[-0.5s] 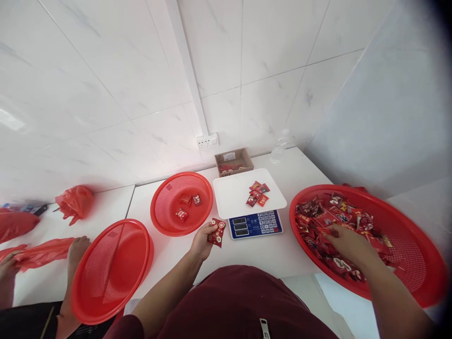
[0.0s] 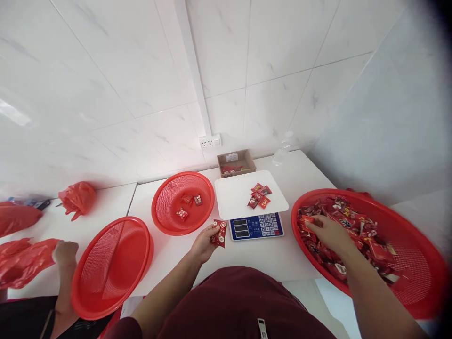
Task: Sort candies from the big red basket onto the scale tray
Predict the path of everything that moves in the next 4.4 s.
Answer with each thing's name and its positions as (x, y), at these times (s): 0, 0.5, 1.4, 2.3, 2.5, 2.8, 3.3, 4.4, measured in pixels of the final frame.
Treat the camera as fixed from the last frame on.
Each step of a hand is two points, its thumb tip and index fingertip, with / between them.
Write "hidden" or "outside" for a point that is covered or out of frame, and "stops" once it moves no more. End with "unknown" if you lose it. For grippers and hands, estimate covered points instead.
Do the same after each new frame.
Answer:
bunch of dark red candy packets with white circles: (219, 234) (219, 240) (219, 242) (257, 251) (260, 250) (295, 235) stops
orange-red wrapped candy: (308, 220) (256, 206) stops
left hand: (221, 226)/(222, 227) (221, 231)/(221, 231) (221, 236)/(220, 234) (263, 257)/(259, 244) (263, 255)/(259, 243) (238, 223)/(236, 211) (159, 232)/(141, 223) (160, 223)/(171, 213)
right hand: (307, 221)/(307, 221) (282, 203)/(286, 196) (251, 195)/(250, 190) (252, 241)/(242, 248) (253, 240)/(245, 248) (282, 228)/(280, 228) (288, 231)/(285, 226) (287, 228)/(283, 227)

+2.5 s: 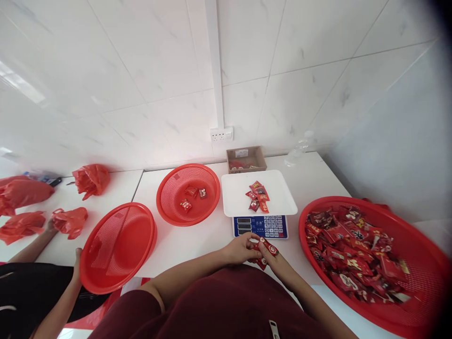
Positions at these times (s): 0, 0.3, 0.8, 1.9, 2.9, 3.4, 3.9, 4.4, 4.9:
bunch of dark red candy packets with white circles: (263, 250) (302, 240) (302, 241) (302, 239) (310, 238) (309, 239) (309, 238) (310, 238) (276, 234)
handful of small red candies: (254, 203) (254, 203) (254, 203) (254, 203) (251, 193) (211, 185) (198, 195) stops
few red and orange candies: (259, 191) (259, 191) (259, 191) (259, 191) (259, 191) (259, 191) (259, 191) (250, 189) (183, 191)
left hand: (265, 256)/(262, 243) (242, 221)/(241, 208) (162, 221)/(145, 210) (164, 212)/(175, 203) (257, 201)/(261, 195) (212, 184)/(215, 181) (251, 192)/(250, 181) (249, 194)/(256, 194) (221, 206)/(220, 199)
right hand: (258, 240)/(247, 246) (289, 231)/(285, 231) (294, 235)/(291, 230) (294, 232)/(289, 229) (307, 227)/(299, 227) stops

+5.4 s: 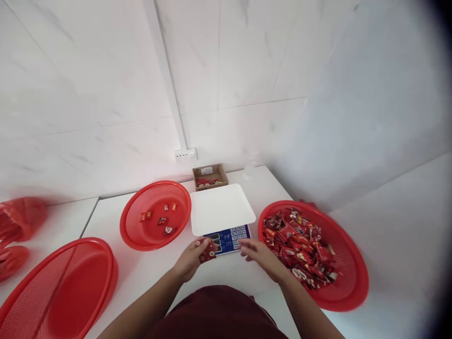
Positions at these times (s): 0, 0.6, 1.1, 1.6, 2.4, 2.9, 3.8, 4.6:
bunch of dark red candy packets with white circles: (207, 250) (207, 257) (207, 262) (205, 263) (204, 263) (201, 263) (190, 266) (192, 260)
handful of assorted red candies: hidden hidden hidden (275, 237) (293, 246) (254, 214) (232, 209) (223, 210)
left hand: (209, 237)/(212, 241) (207, 240)/(211, 247) (206, 245)/(210, 250) (205, 245)/(208, 251) (205, 247)/(209, 251) (201, 247)/(205, 252) (190, 250)/(194, 254) (191, 246)/(196, 250)
right hand: (242, 248)/(236, 242) (265, 232)/(266, 218) (269, 238)/(271, 228) (276, 241)/(271, 234) (286, 243)/(287, 241) (250, 208)/(252, 207) (236, 200)/(236, 202) (236, 201)/(232, 196)

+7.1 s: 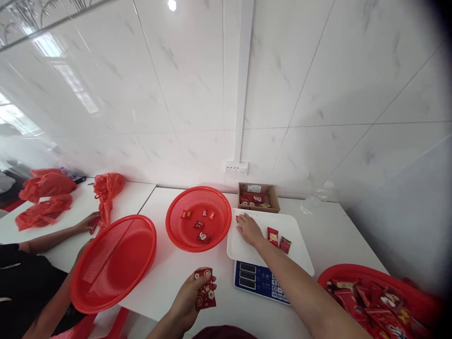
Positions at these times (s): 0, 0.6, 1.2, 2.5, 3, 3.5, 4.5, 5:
bunch of dark red candy packets with white circles: (205, 288) (226, 291) (239, 306) (217, 296) (221, 291) (213, 292) (251, 320) (314, 314)
handful of assorted red candies: (277, 239) (277, 239) (277, 239) (277, 239) (277, 239) (262, 238) (266, 241) (266, 241)
left hand: (211, 272)/(209, 272) (235, 279)/(233, 277) (251, 294)/(248, 291) (225, 282)/(224, 280) (228, 278)/(228, 276) (218, 278)/(217, 277) (257, 315)/(253, 315) (206, 252)/(209, 257)
right hand: (238, 227)/(235, 220) (278, 254)/(280, 241) outside/(350, 331) (330, 292)/(342, 279) (283, 255)/(295, 245) (248, 236)/(250, 225) (242, 322)/(237, 324) (304, 306)/(297, 310)

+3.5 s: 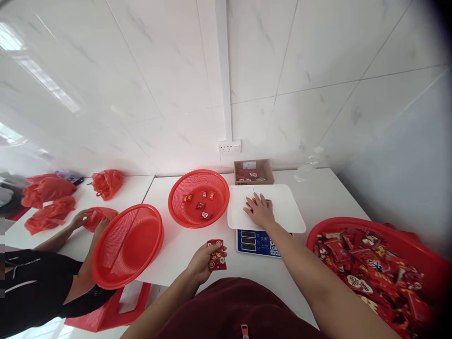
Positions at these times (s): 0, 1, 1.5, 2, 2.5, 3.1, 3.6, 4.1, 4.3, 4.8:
bunch of dark red candy packets with white circles: (217, 255) (251, 269) (304, 259) (317, 266) (316, 265) (316, 264) (315, 264) (316, 264) stops
small red plastic basket: (198, 199) (198, 199) (198, 199) (198, 199) (198, 199) (181, 189) (141, 199) (121, 239) stops
red plastic colander basket: (128, 246) (128, 246) (128, 246) hidden hidden (191, 218) stops
handful of small red candies: (205, 204) (205, 204) (205, 204) (205, 204) (205, 204) (185, 196) (149, 203) (132, 232) (132, 232) hidden
few red and orange candies: (188, 198) (188, 198) (188, 198) (188, 198) (188, 198) (181, 184) (143, 194) (134, 220) (134, 220) hidden
handful of assorted red candies: (257, 206) (262, 210) (262, 210) (262, 210) (262, 210) (262, 210) (262, 210) (262, 210) (262, 210) (269, 207)
left hand: (220, 243)/(220, 243) (255, 265)/(252, 266) (207, 225)/(211, 229) unknown
right hand: (245, 207)/(247, 198) (243, 271)/(239, 275) (296, 254)/(290, 258) (308, 256)/(302, 261) (307, 255)/(302, 260) (308, 256)/(303, 262) stops

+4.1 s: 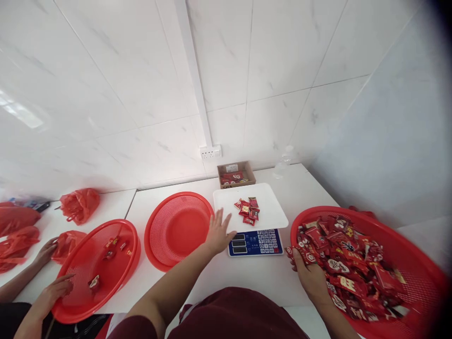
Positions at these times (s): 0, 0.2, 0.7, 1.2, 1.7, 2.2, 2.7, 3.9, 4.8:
bunch of dark red candy packets with white circles: (301, 256) (302, 257) (304, 256) (303, 257) (297, 254) (242, 251) (233, 255) (229, 257) (219, 262)
handful of assorted red candies: (248, 210) (248, 210) (254, 208) (224, 200) (180, 241) stops
few red candies with white lettering: hidden hidden hidden hidden hidden hidden hidden (345, 250) (254, 214)
left hand: (234, 231)/(229, 214) (258, 227)/(252, 204) (262, 214)/(259, 206) (230, 201)/(228, 197) (204, 226)/(198, 218) (248, 241)/(249, 245) (242, 249)/(239, 248) (238, 252)/(234, 251) (226, 256)/(224, 253)
right hand: (293, 250)/(289, 259) (293, 250)/(288, 257) (295, 248)/(289, 257) (295, 250)/(288, 254) (286, 249)/(282, 252) (279, 265)/(273, 259) (329, 278)/(322, 268) (333, 241)/(334, 239) (273, 208)/(276, 208)

